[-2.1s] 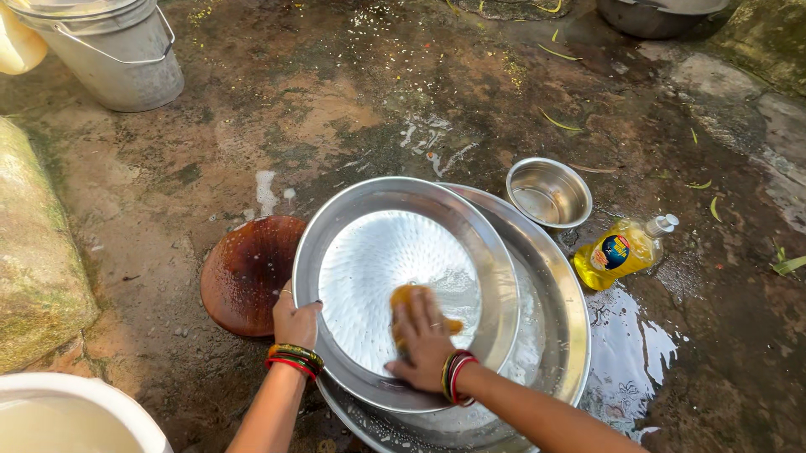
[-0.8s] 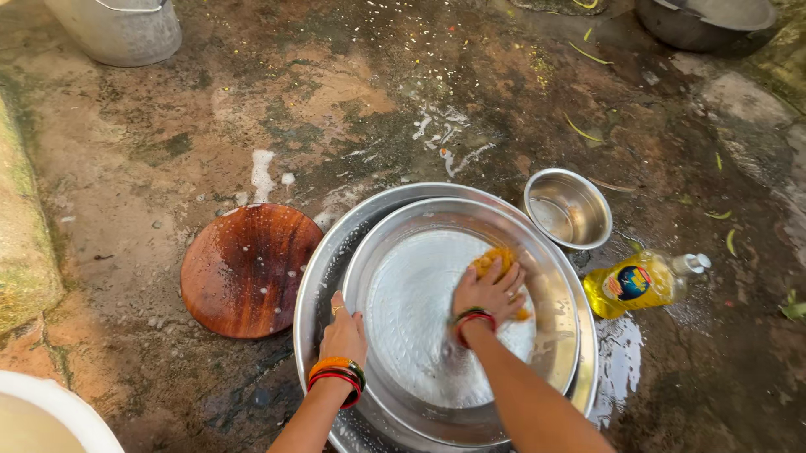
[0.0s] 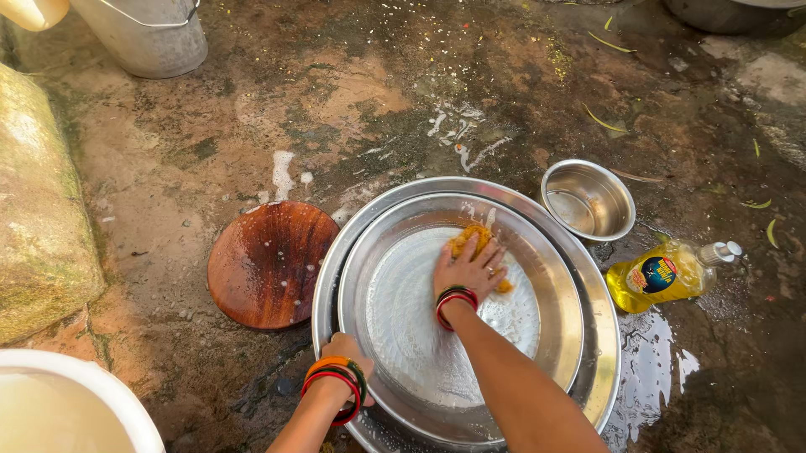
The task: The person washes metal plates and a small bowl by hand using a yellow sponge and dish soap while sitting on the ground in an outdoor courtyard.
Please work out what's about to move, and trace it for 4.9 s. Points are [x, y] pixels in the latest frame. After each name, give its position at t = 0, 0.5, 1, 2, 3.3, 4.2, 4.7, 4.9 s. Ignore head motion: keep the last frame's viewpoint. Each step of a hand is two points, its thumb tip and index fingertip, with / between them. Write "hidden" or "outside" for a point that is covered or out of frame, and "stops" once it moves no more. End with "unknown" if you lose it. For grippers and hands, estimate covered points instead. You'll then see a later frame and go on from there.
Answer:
smaller deep steel plate: [460, 318] [459, 314] [459, 328] [462, 336] [468, 341] [475, 345] [477, 320] [462, 313]
yellow sponge scrubber: [476, 252] [437, 267] [432, 329] [477, 271] [411, 280] [443, 244] [394, 311] [404, 306]
left hand: [367, 360]/[349, 350] [366, 362]/[345, 347] [365, 365]/[342, 343] [371, 352]/[344, 336] [344, 327]/[337, 328] [342, 320]/[339, 322] [376, 339]/[357, 329] [362, 323]/[338, 289]
right hand: [431, 247]/[459, 224] [425, 282]/[429, 253] [439, 331]/[432, 300] [443, 283]/[461, 258] [398, 308]/[406, 271] [420, 251]/[443, 218] [396, 342]/[384, 304] [410, 329]/[387, 302]

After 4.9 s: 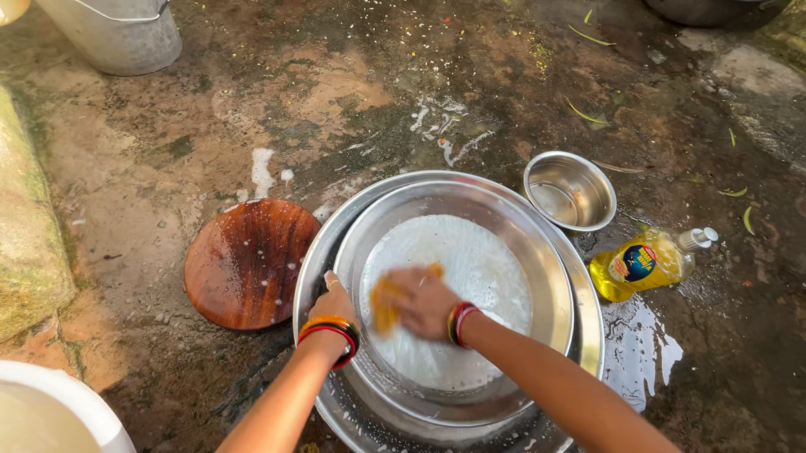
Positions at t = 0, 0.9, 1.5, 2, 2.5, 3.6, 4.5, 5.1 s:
smaller deep steel plate: [452, 302] [464, 325] [451, 340] [444, 349] [443, 351] [448, 363] [447, 373] [448, 365]
yellow sponge scrubber: [394, 296] [392, 233] [398, 223] [395, 230] [359, 295] [367, 279] [393, 240] [397, 232]
left hand: [352, 314]/[329, 281] [349, 322]/[333, 291] [359, 320]/[359, 302] [362, 322]/[356, 316] [366, 301]/[362, 292] [357, 344]/[363, 320] [364, 354]/[366, 341] [369, 376]/[368, 370]
right hand: [400, 319]/[377, 292] [396, 269]/[392, 226] [394, 202]/[403, 195] [398, 196]/[403, 199] [374, 246]/[382, 241] [377, 227]/[386, 234] [401, 199]/[405, 214] [409, 190]/[409, 206]

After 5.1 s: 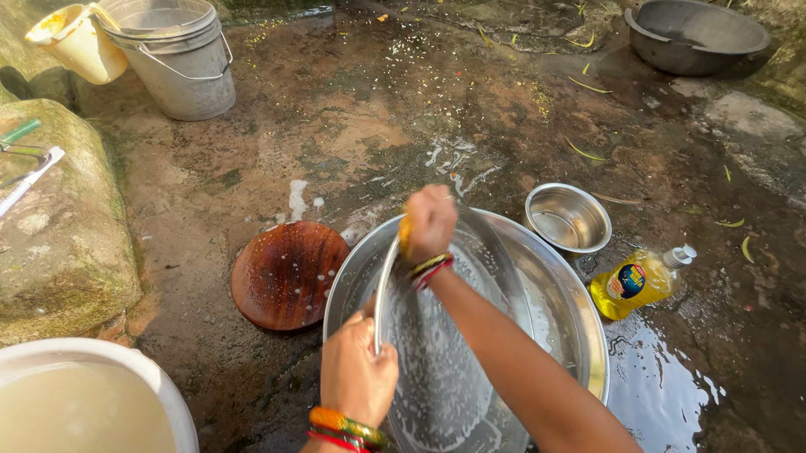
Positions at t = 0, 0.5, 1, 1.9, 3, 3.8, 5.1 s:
smaller deep steel plate: [451, 340] [457, 333] [449, 334] [457, 334] [448, 320] [452, 325] [439, 326]
yellow sponge scrubber: [407, 232] [419, 217] [381, 288] [430, 208] [423, 204] [368, 219] [467, 267]
left hand: [384, 348]/[383, 344] [395, 344]/[389, 350] [381, 306]/[380, 303] [389, 327]/[388, 317] [375, 307]/[375, 297] [374, 299]/[369, 296] [353, 307]/[352, 306]
right hand: [416, 197]/[417, 212] [428, 185]/[427, 198] [392, 246]/[392, 245] [434, 180]/[431, 201] [436, 175]/[435, 194] [383, 167]/[388, 211] [488, 240]/[505, 247]

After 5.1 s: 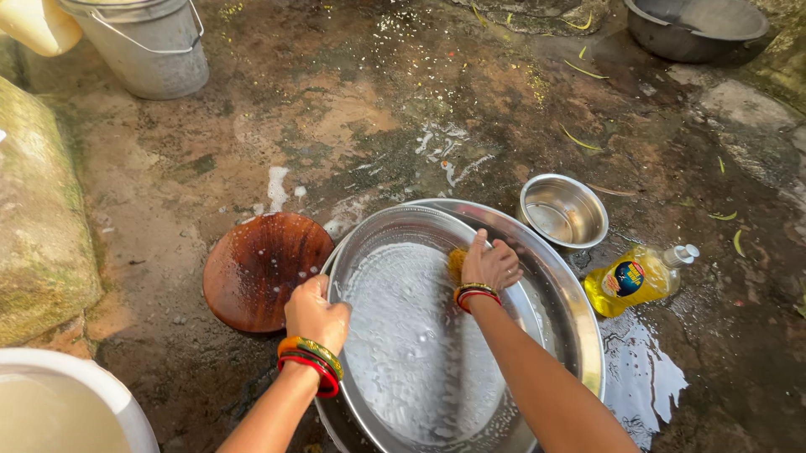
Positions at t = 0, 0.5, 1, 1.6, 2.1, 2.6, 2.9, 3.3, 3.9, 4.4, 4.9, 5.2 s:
smaller deep steel plate: [431, 332] [435, 335] [420, 324] [430, 326] [434, 332] [437, 327] [443, 326] [437, 326] [430, 325] [437, 267] [454, 330] [396, 287]
yellow sponge scrubber: [458, 264] [372, 276] [362, 321] [365, 295] [407, 310] [457, 266] [412, 380] [392, 265] [421, 320] [497, 309] [521, 299] [466, 280]
left hand: [340, 312]/[338, 311] [344, 296]/[334, 293] [325, 301]/[318, 292] [335, 301]/[330, 291] [342, 294]/[329, 291] [344, 295]/[327, 289] [344, 294]/[328, 286] [345, 295]/[330, 287] [345, 290]/[349, 280] [363, 244]/[344, 262] [395, 229]/[388, 226] [308, 180]/[324, 181]
right hand: [482, 237]/[499, 244] [359, 297]/[381, 270] [370, 356]/[348, 319] [366, 330]/[358, 293] [402, 332]/[398, 292] [422, 263]/[453, 244] [436, 409]/[404, 389] [380, 289]/[390, 264] [425, 343]/[430, 311] [507, 299]/[499, 292] [529, 280]/[515, 277] [492, 272]/[486, 257]

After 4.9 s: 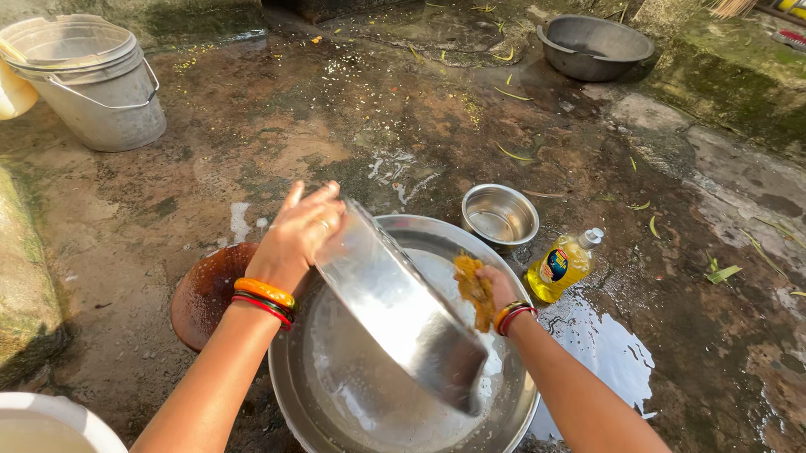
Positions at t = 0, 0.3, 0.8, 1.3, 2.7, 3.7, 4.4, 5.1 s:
smaller deep steel plate: [397, 306] [352, 284] [357, 286] [355, 282] [410, 275] [400, 255] [385, 265] [377, 252]
yellow sponge scrubber: [474, 289] [416, 274] [430, 267] [414, 271] [468, 222] [498, 215] [494, 231] [482, 212]
left hand: [338, 227]/[332, 226] [263, 197]/[279, 199] [279, 213]/[281, 218] [280, 206]/[279, 210] [352, 207]/[347, 215] [301, 216]/[304, 224] [276, 218]/[281, 231] [266, 222]/[270, 231]
right hand: [478, 272]/[467, 271] [436, 264]/[433, 253] [432, 269]/[437, 264] [418, 271]/[422, 255] [469, 161]/[470, 183] [507, 164]/[486, 175] [498, 182]/[480, 193] [488, 171]/[472, 185]

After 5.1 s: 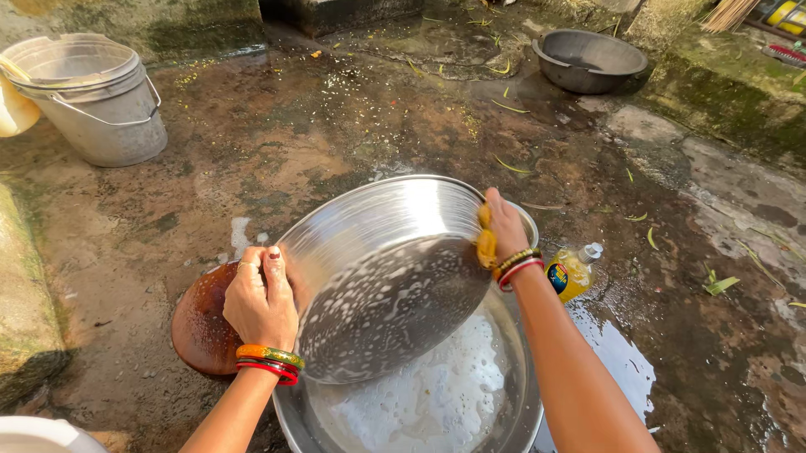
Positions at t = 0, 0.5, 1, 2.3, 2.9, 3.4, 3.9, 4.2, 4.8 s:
smaller deep steel plate: [384, 279] [388, 295] [391, 293] [350, 338] [363, 340] [337, 347] [222, 284] [206, 270] [207, 228]
yellow sponge scrubber: [486, 237] [498, 267] [431, 253] [484, 355] [388, 348] [412, 289] [430, 317] [427, 329] [450, 336]
left hand: [275, 251]/[278, 259] [281, 253]/[281, 272] [327, 233]/[320, 248] [271, 321]/[272, 285] [277, 310]/[284, 302] [231, 339]/[233, 347] [227, 353]/[202, 358] [238, 330]/[217, 335] [326, 342]/[291, 318]
right hand: [491, 197]/[475, 210] [501, 222]/[486, 236] [426, 185]/[430, 198] [492, 324]/[493, 299] [364, 388]/[383, 336] [417, 295]/[410, 270] [445, 321]/[433, 293] [414, 364]/[422, 324] [452, 356]/[459, 319]

